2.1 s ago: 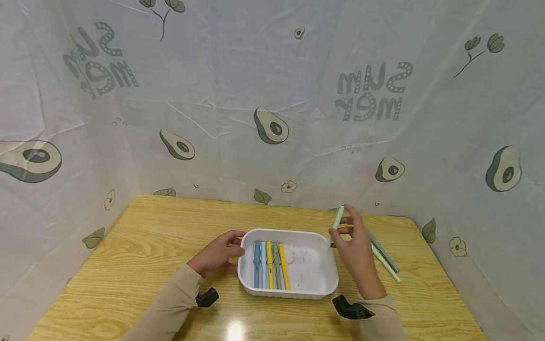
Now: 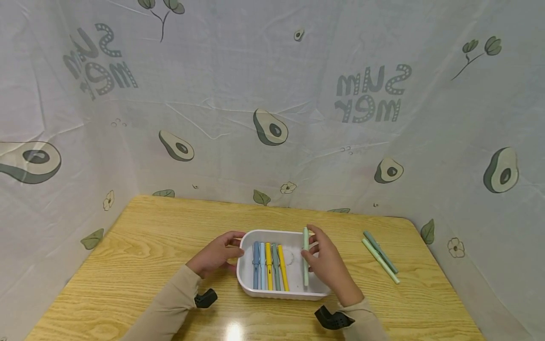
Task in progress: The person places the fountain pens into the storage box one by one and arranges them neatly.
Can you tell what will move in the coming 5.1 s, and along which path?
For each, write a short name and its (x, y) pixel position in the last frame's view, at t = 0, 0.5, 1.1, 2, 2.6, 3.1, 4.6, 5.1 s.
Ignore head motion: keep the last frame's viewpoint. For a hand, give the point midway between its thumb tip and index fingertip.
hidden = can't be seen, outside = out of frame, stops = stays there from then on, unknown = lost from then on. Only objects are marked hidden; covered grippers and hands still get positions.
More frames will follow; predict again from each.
light green fountain pen: (306, 257) (299, 262) (293, 265) stops
right hand: (308, 238) (299, 247) (294, 254) (293, 256) (291, 258) (315, 242) (379, 248) (374, 251)

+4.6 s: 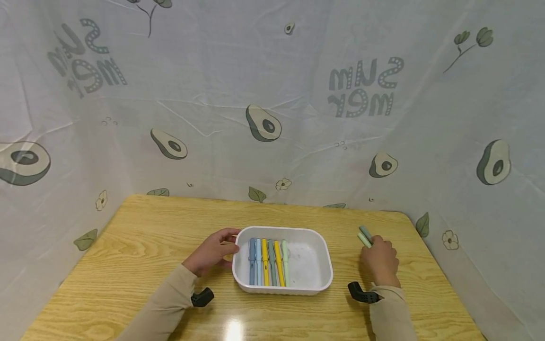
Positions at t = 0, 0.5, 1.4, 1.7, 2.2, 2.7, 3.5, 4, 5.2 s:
light green fountain pen: (375, 254) (365, 254) (361, 241) (359, 237) (352, 235) (343, 241) (340, 237) (339, 236) (326, 231)
right hand: (375, 242) (370, 246) (359, 237) (357, 233) (356, 227) (345, 231) (347, 220) (347, 218) (334, 215)

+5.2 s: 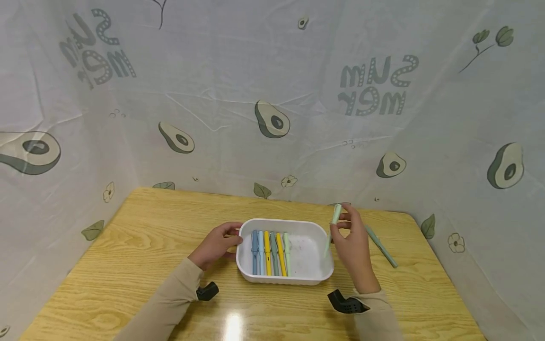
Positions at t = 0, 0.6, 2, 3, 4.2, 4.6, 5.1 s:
light green fountain pen: (332, 230) (305, 246) (294, 254) stops
dark gray-green fountain pen: (381, 246) (381, 246) (381, 246) (381, 246) (363, 247) (357, 248) (353, 249)
right hand: (340, 214) (310, 228) (298, 242) (371, 223) (366, 245) (362, 244) (356, 245)

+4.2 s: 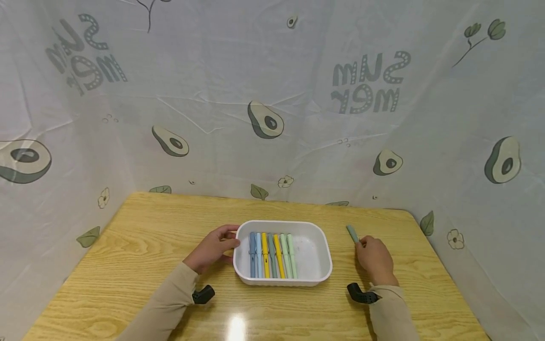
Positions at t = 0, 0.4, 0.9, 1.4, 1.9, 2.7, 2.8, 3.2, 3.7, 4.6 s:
dark gray-green fountain pen: (361, 246) (355, 248) (352, 249) (350, 244) (347, 229) (344, 225) (343, 223) (343, 223) (342, 223) (317, 242)
right hand: (364, 244) (360, 243) (355, 244) (354, 243) (352, 230) (347, 220) (347, 218) (349, 213) (353, 206) (323, 222)

